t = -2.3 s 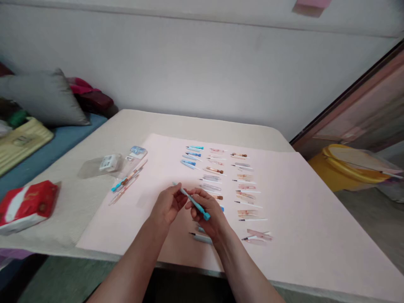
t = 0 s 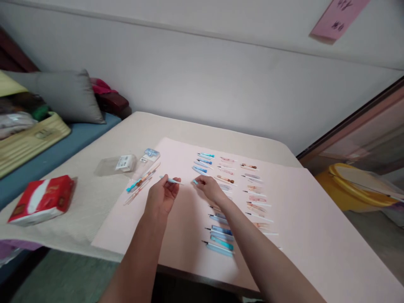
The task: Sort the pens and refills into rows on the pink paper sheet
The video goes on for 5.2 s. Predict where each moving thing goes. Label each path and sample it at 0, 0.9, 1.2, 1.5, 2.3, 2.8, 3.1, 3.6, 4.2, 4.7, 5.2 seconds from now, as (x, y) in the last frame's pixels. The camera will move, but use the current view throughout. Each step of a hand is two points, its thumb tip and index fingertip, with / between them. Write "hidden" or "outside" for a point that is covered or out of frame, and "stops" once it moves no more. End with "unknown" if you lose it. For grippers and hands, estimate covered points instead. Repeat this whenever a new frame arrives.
light blue pen barrel: (168, 179) (178, 182) (194, 191) (194, 190) (181, 184) (179, 183) (178, 183) (184, 183) (197, 175) (199, 172) (199, 172)
white pen refill: (177, 183) (190, 191) (206, 205) (204, 202) (204, 200) (201, 194) (195, 185) stops
left hand: (169, 176)/(168, 177) (181, 178)/(180, 180) (198, 189)/(196, 191) (198, 187)/(195, 189) (181, 181)/(179, 181) (179, 180)/(177, 180) (179, 179)/(178, 180) (185, 182)/(183, 182) (180, 183)/(178, 183) (183, 186)/(180, 185) (188, 183)/(188, 185)
right hand: (199, 185)/(195, 185) (203, 185)/(197, 189) (209, 200)/(205, 207) (206, 206)/(205, 210) (212, 209)/(210, 213) (210, 199)/(207, 203) (206, 188)/(205, 190) (192, 179)/(191, 185) (205, 177)/(200, 176) (206, 207)/(203, 209) (208, 207)/(204, 208)

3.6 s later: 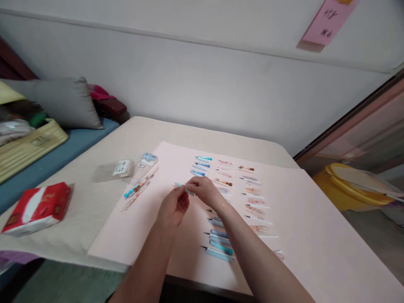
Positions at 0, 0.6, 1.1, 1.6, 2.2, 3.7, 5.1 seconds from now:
light blue pen barrel: (182, 187) (196, 179) (198, 175) stops
peach pen barrel: (147, 179) (147, 179) (147, 179) (147, 179) (149, 178) (204, 202) (201, 209)
peach pen top half with brown end: (139, 187) (139, 187) (139, 187) (139, 187) hidden (208, 220) (205, 233)
left hand: (183, 187)/(181, 187) (178, 188)/(176, 187) (181, 191)/(178, 189) (185, 188)/(186, 189) (142, 187)/(142, 188) (205, 195)/(209, 197) (203, 195)/(203, 200)
right hand: (189, 184)/(189, 190) (203, 181)/(198, 180) (204, 211)/(201, 213) (207, 211)/(202, 213) (208, 212)/(205, 218) (209, 205)/(204, 212) (202, 212)/(200, 222)

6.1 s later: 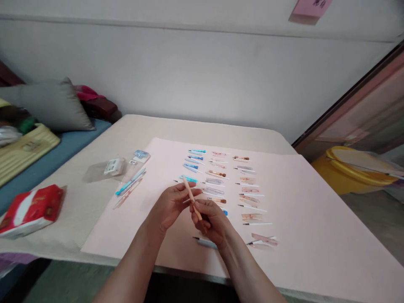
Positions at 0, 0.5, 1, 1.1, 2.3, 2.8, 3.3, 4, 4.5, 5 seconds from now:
peach pen barrel: (189, 189) (189, 189) (187, 187) (184, 186) (164, 182) stops
white pen refill: hidden hidden hidden hidden (179, 197) (181, 198) (192, 209) stops
left hand: (189, 188)/(194, 185) (189, 187)/(194, 186) (189, 187)/(191, 186) (188, 187)/(187, 188) (169, 177)/(167, 181) (171, 178)/(169, 181) (172, 179)/(171, 183) (168, 178)/(168, 181) stops
right hand: (194, 200)/(192, 210) (195, 201)/(193, 209) (195, 202)/(192, 210) (194, 203)/(191, 211) (191, 207)/(188, 216) (194, 203)/(193, 207) (192, 212)/(194, 211) stops

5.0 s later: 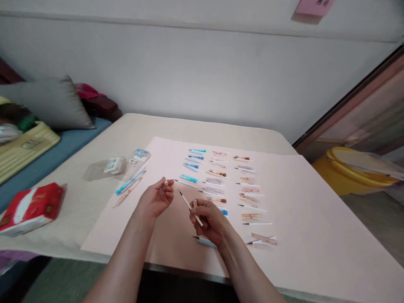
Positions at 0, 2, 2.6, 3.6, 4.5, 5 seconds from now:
peach pen barrel: (167, 182) hidden (178, 196) stops
peach pen top half with brown end: (195, 206) (204, 198) (184, 201) hidden hidden (184, 193)
white pen refill: (191, 208) (199, 195) (173, 204) (179, 200) stops
right hand: (192, 211)/(193, 210) (201, 197)/(202, 198) (181, 207)/(181, 209) (180, 188)/(185, 191) (185, 192)/(183, 195) (208, 192)/(201, 189)

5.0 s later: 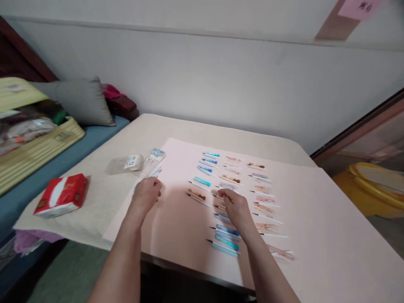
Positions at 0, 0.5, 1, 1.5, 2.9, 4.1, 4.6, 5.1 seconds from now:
light blue pen with turquoise end: (155, 174) (155, 174) (151, 178) (164, 178) (164, 180) (165, 170) (181, 161) (206, 195)
clear pen case with blue label: (152, 162) (152, 162) (152, 162) (152, 162) (152, 167) (149, 165) (146, 164) (128, 157)
pale lavender pen: hidden hidden hidden hidden hidden (152, 178) (165, 171) (190, 214)
right hand: (225, 196)/(217, 193) (215, 213)/(208, 210) (213, 212)/(207, 214) (205, 211)/(199, 212) unknown

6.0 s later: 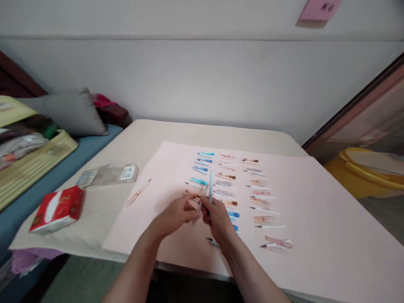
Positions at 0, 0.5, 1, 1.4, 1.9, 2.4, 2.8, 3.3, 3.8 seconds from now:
light blue pen with turquoise end: (210, 190) (211, 195) (199, 206) (203, 203) (201, 202) (199, 201) (199, 201) (195, 202) (203, 202)
pale lavender pen: (198, 210) (155, 185) (153, 194) stops
left hand: (195, 211)/(198, 199) (146, 192)/(147, 193) (192, 187)/(197, 186) (196, 189)/(200, 189) (194, 188)/(197, 187) (193, 188)/(196, 185) (194, 189)/(197, 186) (188, 186)/(187, 191) (200, 194)/(199, 194)
right hand: (202, 195)/(205, 209) (210, 196)/(207, 200) (202, 205)/(197, 210) (205, 201)/(202, 210) (202, 201)/(201, 211) (200, 202)/(198, 212) (201, 202)/(199, 212) (200, 208)/(198, 215) (208, 200)/(209, 209)

